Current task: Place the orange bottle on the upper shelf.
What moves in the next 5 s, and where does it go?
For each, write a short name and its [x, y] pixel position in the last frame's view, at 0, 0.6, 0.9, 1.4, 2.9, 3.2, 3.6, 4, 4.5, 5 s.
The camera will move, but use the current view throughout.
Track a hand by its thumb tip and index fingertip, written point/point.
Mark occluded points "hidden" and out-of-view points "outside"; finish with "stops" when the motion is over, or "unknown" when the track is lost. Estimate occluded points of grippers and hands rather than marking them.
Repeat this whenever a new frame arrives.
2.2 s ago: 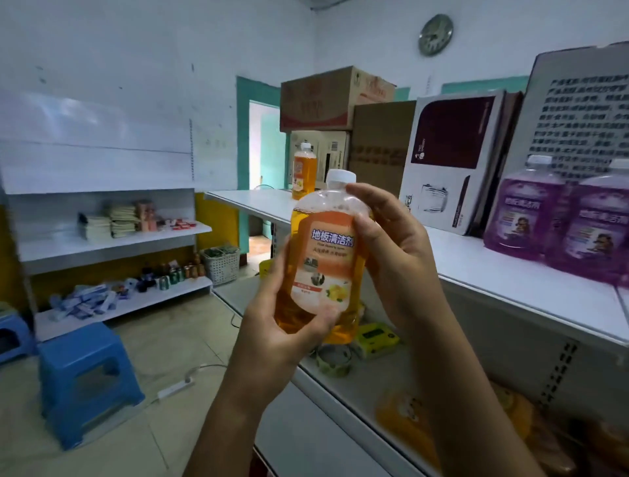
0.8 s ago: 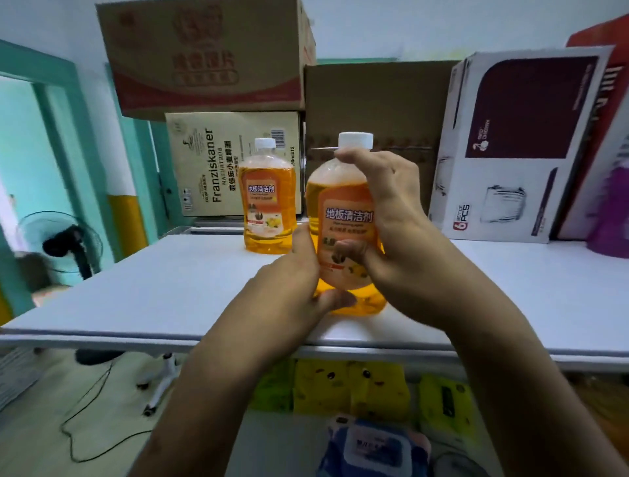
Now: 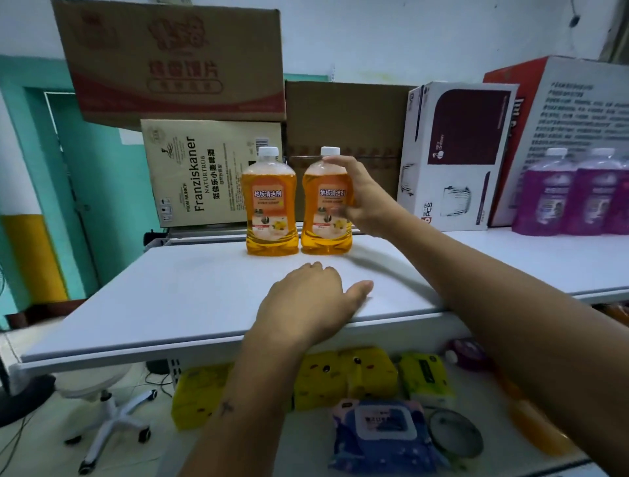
left hand: [365, 277]/[332, 282] [353, 268]/[332, 277] [381, 237]/[368, 215] outside outside/[610, 366] outside/[603, 367] outside outside outside outside
right hand: [334, 212]/[324, 163] [348, 191]/[342, 139] [441, 225]/[437, 184] outside outside outside outside outside outside outside

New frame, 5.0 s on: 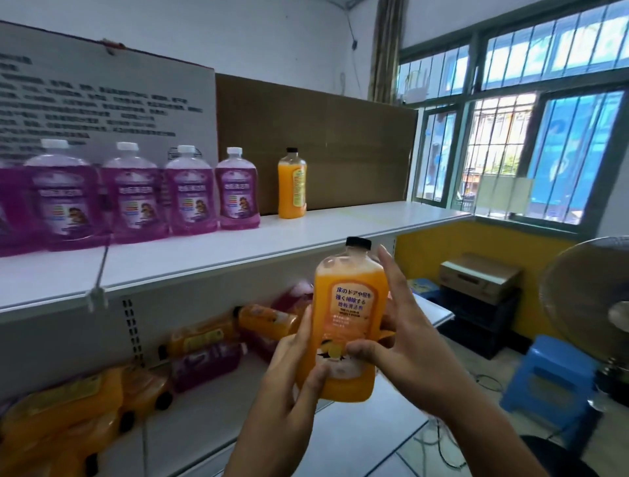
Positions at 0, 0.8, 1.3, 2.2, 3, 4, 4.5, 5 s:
orange bottle with black cap: [346, 325] [354, 198] [354, 197] [321, 187] stops
orange bottle with black cap: [325, 324] [325, 324] [325, 324] [325, 324] [325, 324] [325, 324] [325, 321] [375, 285]
left hand: [334, 363]/[315, 304] [353, 236]/[333, 181] [360, 213]/[337, 189] [349, 221]/[341, 221] [354, 212]/[354, 206] [311, 333]/[316, 299] [305, 322]/[316, 299] [372, 316]/[352, 275]
right hand: [341, 344]/[378, 250] [353, 214]/[362, 150] [354, 209]/[359, 157] [332, 195]/[330, 157] [349, 193]/[346, 163] [355, 345]/[342, 320] [341, 332]/[330, 308] [398, 265]/[387, 265]

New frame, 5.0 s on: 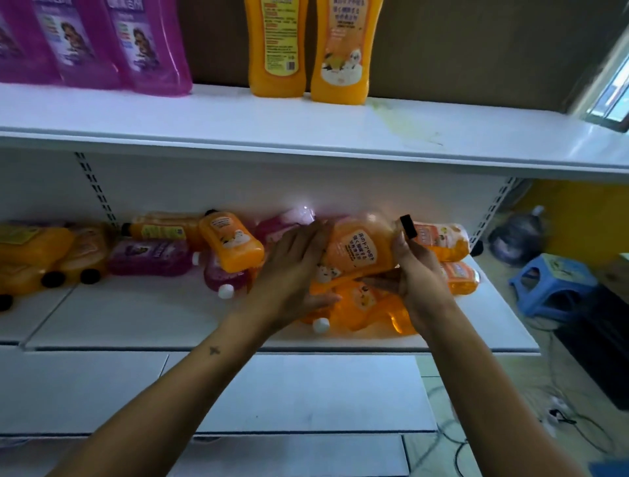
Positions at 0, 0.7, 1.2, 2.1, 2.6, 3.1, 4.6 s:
orange bottle with black cap: [352, 252] [318, 307] [71, 271] outside [387, 34] [465, 51] [419, 46]
left hand: [337, 296]/[324, 221] [300, 326]/[336, 297] outside/[62, 269] unknown
right hand: [396, 234]/[382, 227] [362, 276]/[339, 238] [3, 273]/[51, 160] unknown

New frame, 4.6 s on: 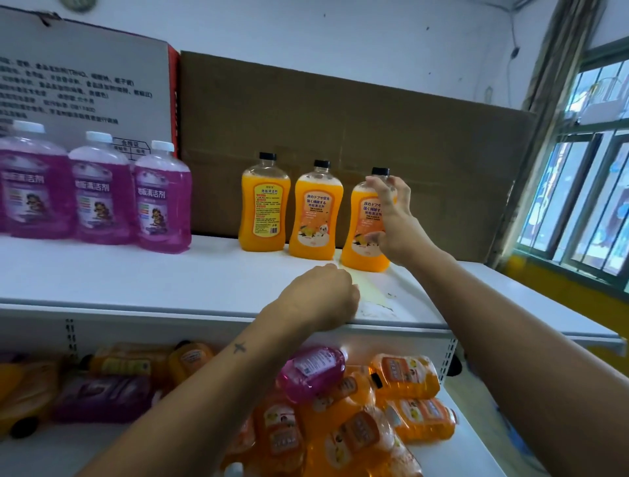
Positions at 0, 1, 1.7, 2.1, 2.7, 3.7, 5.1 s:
clear orange bottle with white cap: [352, 443] [352, 443] [352, 443] [352, 443] [362, 444] [233, 443] hidden
left hand: [351, 280]/[342, 292] [358, 281]/[360, 278] [294, 342]/[297, 299] outside/[272, 456] outside/[345, 419] outside/[245, 431] unknown
right hand: [371, 239]/[364, 179] [371, 240]/[368, 178] [414, 337]/[407, 307] [392, 463]/[390, 442] [361, 451]/[380, 404] [248, 417]/[256, 365] unknown

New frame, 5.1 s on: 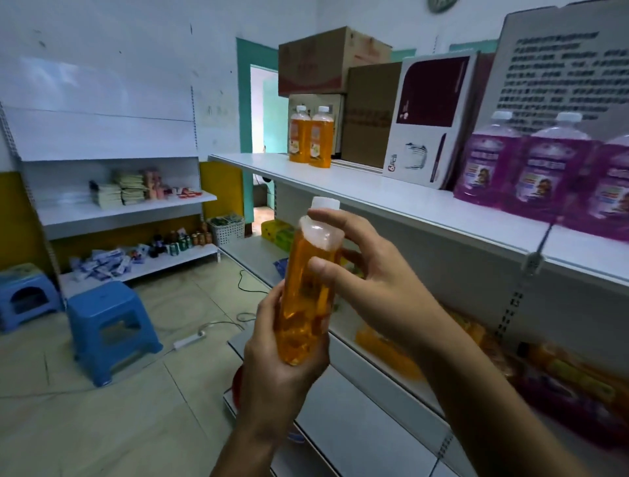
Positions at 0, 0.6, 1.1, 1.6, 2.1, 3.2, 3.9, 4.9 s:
clear orange bottle with white cap: [308, 287] [275, 167] [283, 144] [289, 141] [332, 150] [364, 148] [366, 158] [366, 158]
left hand: [333, 334]/[289, 278] [276, 198]/[271, 170] [270, 167]/[281, 146] [267, 155]/[281, 138] [307, 167]/[316, 161] [303, 163]/[307, 168] [273, 132]/[284, 128] [319, 291]/[325, 287]
right hand: [310, 257]/[309, 208] [276, 162]/[279, 116] [268, 143]/[271, 102] [272, 141]/[269, 104] [308, 147]/[308, 110] [348, 152]/[343, 114] [308, 167]/[319, 146] [336, 319]/[351, 307]

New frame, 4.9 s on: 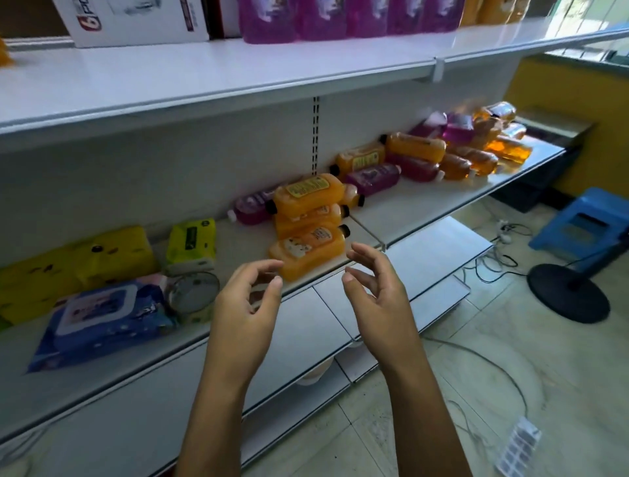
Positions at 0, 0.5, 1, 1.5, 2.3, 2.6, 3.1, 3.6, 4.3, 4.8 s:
orange bottle with black cap: [309, 250] [309, 250] [313, 247] [314, 246] [465, 211] [577, 206] outside outside outside outside
left hand: [278, 279]/[288, 265] [349, 282]/[339, 264] [316, 265]/[288, 233] [321, 263]/[294, 230] [458, 234]/[444, 196] [546, 211]/[535, 221] outside outside outside outside
right hand: [346, 271]/[350, 244] [371, 271]/[379, 241] [334, 244]/[339, 227] [333, 241]/[344, 227] [477, 198]/[524, 153] outside outside outside outside outside

